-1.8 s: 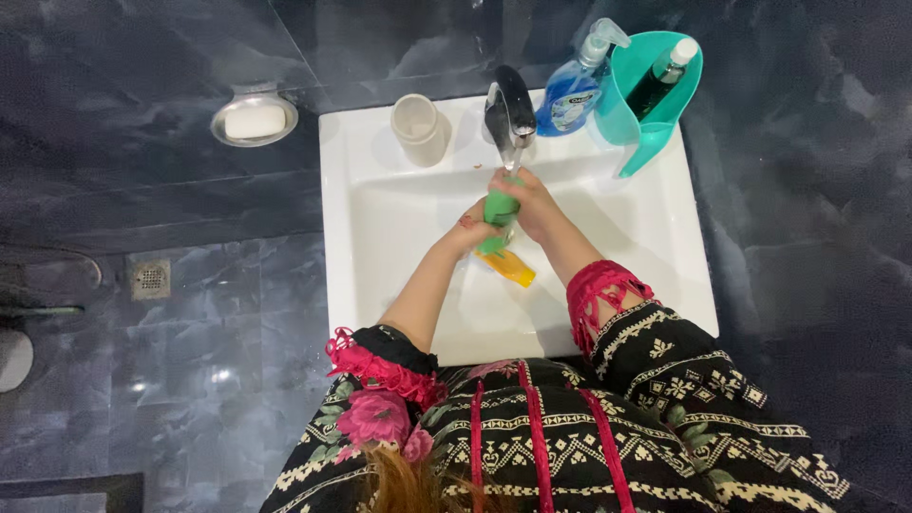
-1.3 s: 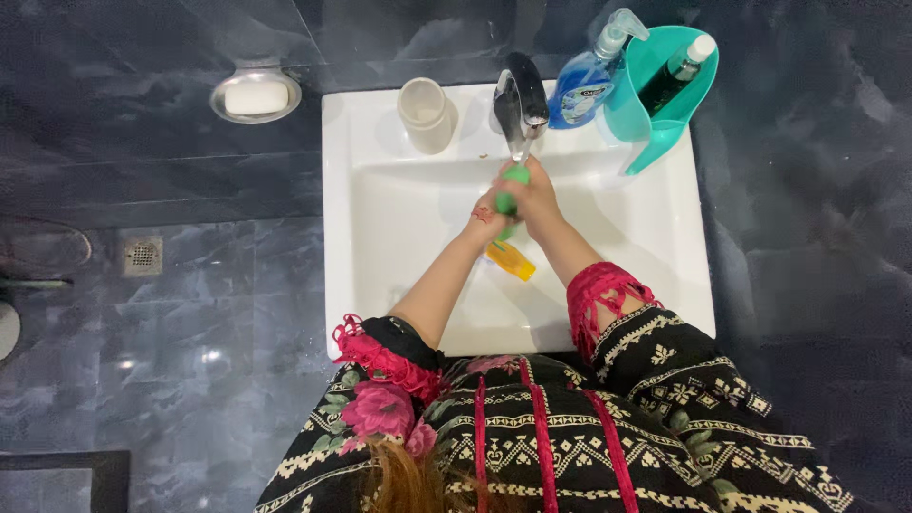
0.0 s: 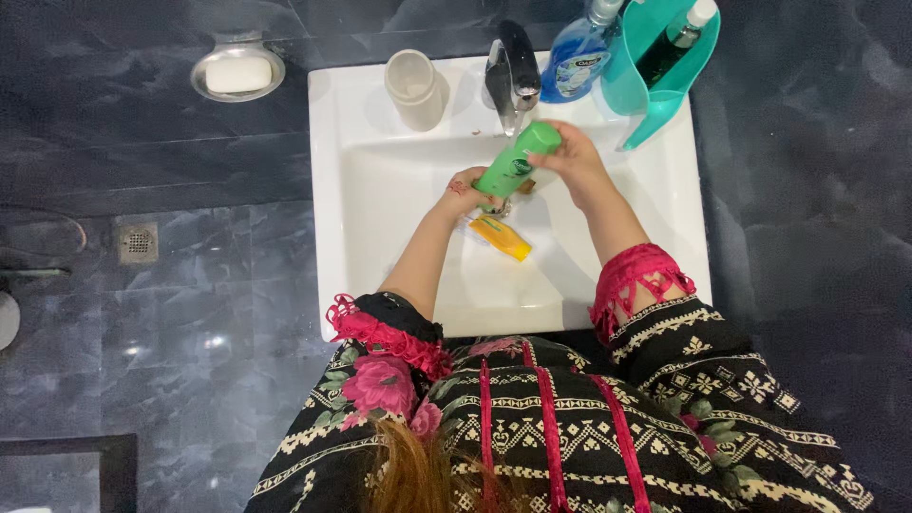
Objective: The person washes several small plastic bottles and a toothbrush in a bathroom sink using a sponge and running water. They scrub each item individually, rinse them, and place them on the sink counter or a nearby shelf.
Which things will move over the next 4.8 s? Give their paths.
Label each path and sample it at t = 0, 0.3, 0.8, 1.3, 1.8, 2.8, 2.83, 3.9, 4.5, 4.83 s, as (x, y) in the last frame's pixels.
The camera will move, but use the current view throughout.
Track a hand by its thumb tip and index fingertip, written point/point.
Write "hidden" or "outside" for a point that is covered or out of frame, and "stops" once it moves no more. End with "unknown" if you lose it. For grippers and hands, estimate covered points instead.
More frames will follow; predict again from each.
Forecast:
green Sunsilk shampoo bottle: (514, 161) (533, 154) (515, 155) (555, 153) (740, 4) outside outside outside outside outside
left hand: (498, 205)/(500, 179) (489, 189)/(507, 166) (512, 188)/(504, 163) (558, 188)/(563, 174) (673, 87)/outside outside outside outside outside outside
right hand: (531, 161)/(534, 127) (518, 186)/(524, 162) (505, 180)/(508, 157) (545, 181)/(557, 156) (680, 53)/(707, 24) outside outside outside outside outside

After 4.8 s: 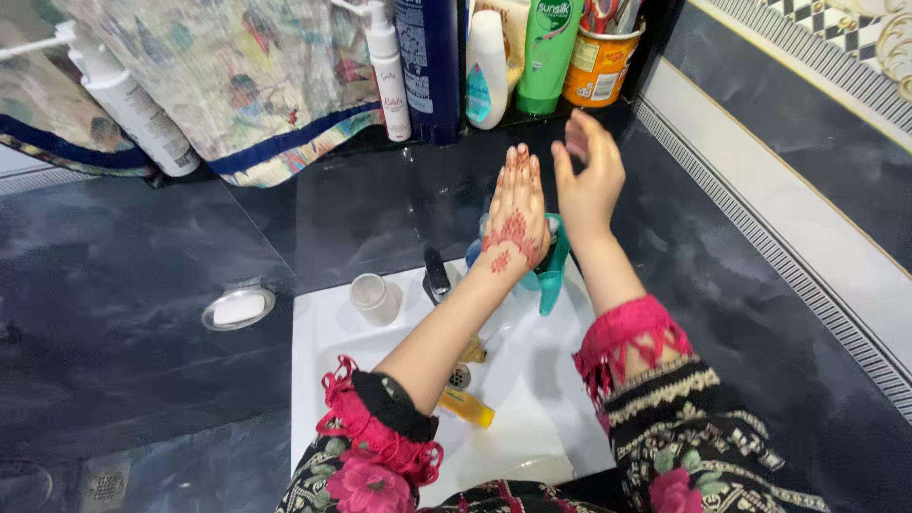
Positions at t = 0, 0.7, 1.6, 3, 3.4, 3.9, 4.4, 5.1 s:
yellow face wash tube: (466, 408) (466, 408) (466, 408) (408, 407) (406, 405) stops
left hand: (536, 206)/(529, 156) (500, 362)/(494, 320) (426, 411)/(430, 387) (445, 392)/(449, 396) (450, 403)/(447, 387) (443, 396)/(445, 382) (455, 385)/(456, 393) (434, 416)/(431, 414)
right hand: (556, 147)/(575, 114) (502, 332)/(496, 312) (442, 389)/(429, 386) (431, 377)/(428, 365) (428, 388)/(424, 363) (431, 377)/(432, 364) (441, 366)/(443, 359) (429, 386)/(434, 363)

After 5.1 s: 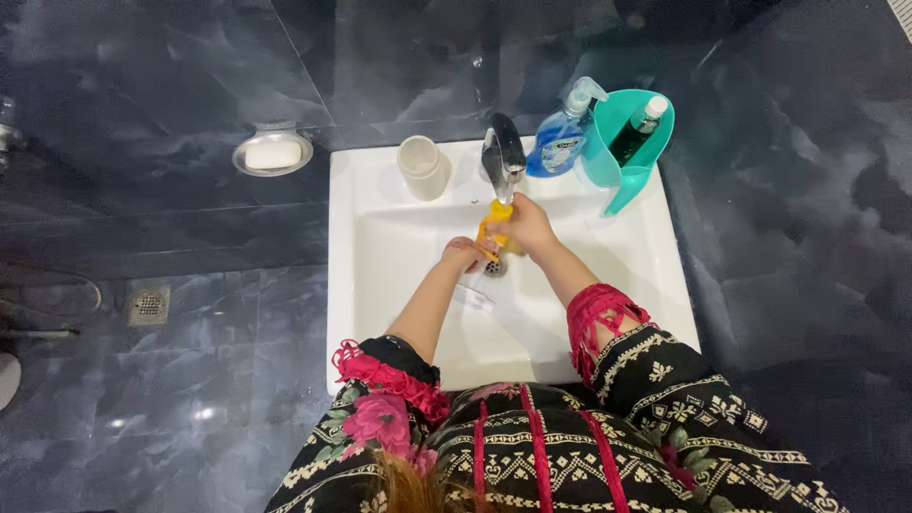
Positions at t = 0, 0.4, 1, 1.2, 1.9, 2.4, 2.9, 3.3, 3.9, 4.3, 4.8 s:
yellow face wash tube: (493, 227) (498, 232) (493, 225) (505, 231) (500, 242) (501, 246) (515, 237) (517, 229) (530, 213) (535, 156) outside
left hand: (484, 257)/(482, 256) (479, 222)/(492, 229) (466, 214)/(475, 229) (489, 222)/(490, 221) (499, 205)/(504, 216) (507, 237)/(513, 226) (519, 231)/(515, 219) (521, 228)/(517, 218) (536, 214)/(524, 212) (532, 159)/(534, 110) outside
right hand: (490, 226)/(497, 204) (495, 231)/(505, 216) (507, 240)/(499, 223) (511, 238)/(516, 237) (500, 239)/(494, 239) (503, 245)/(496, 232) (513, 240)/(511, 234) (518, 231)/(515, 221) (530, 227)/(527, 212) (531, 175)/(531, 146) outside

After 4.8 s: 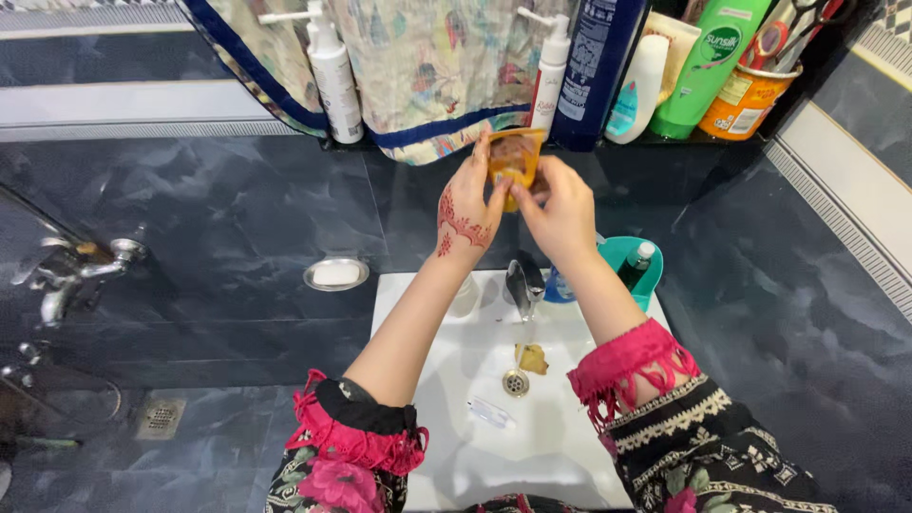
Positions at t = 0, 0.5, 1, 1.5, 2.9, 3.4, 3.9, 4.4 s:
yellow face wash tube: (513, 162) (502, 96) (511, 85) (515, 74) hidden hidden hidden hidden
small white and blue tube: (490, 413) (490, 413) (490, 413) (490, 413) hidden (494, 385) (499, 382) (495, 365)
left hand: (508, 181)/(482, 124) (489, 135)/(466, 69) (497, 142)/(492, 96) (507, 134)/(501, 93) (486, 417)/(492, 412) (498, 384)/(502, 379) (499, 383)/(500, 377) (496, 375)/(499, 377)
right hand: (514, 185)/(528, 166) (506, 117)/(521, 96) (510, 125)/(534, 83) (519, 125)/(535, 114) (504, 381)/(489, 377) (495, 365)/(494, 350) (487, 362)/(485, 360) (485, 370)/(489, 361)

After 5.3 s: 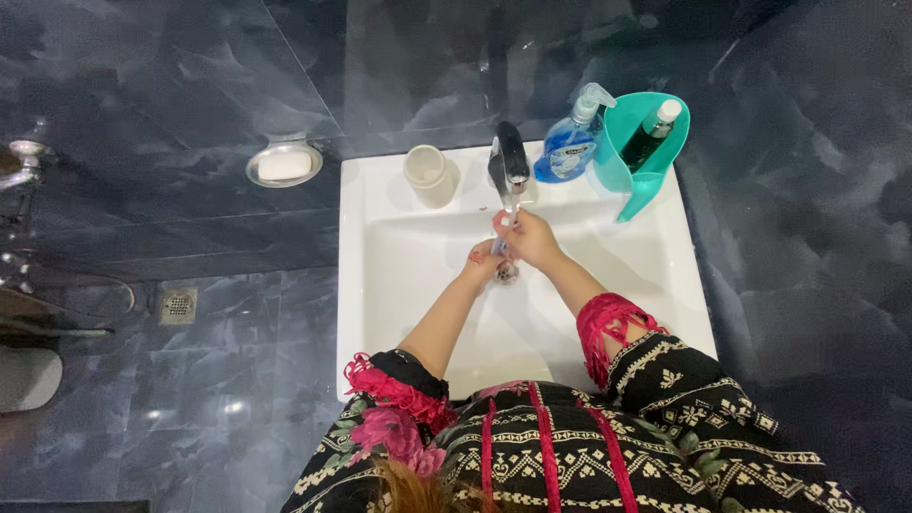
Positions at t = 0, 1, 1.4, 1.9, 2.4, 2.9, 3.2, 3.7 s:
small white and blue tube: (502, 239) (507, 235) (521, 231) (518, 211) (520, 208) (520, 214) (521, 224) (524, 204)
left hand: (507, 256)/(513, 251) (509, 248)/(510, 226) (506, 238)/(505, 231) (517, 209)/(506, 215) (511, 207)/(511, 199) (515, 212)/(514, 209) (516, 218)/(515, 213) (518, 210)/(517, 202)
right hand: (498, 229)/(498, 223) (506, 242)/(502, 229) (542, 233)/(542, 220) (524, 229)/(529, 235) (519, 224)/(515, 221) (517, 225)/(518, 234) (519, 228)/(515, 229) (519, 219)/(516, 215)

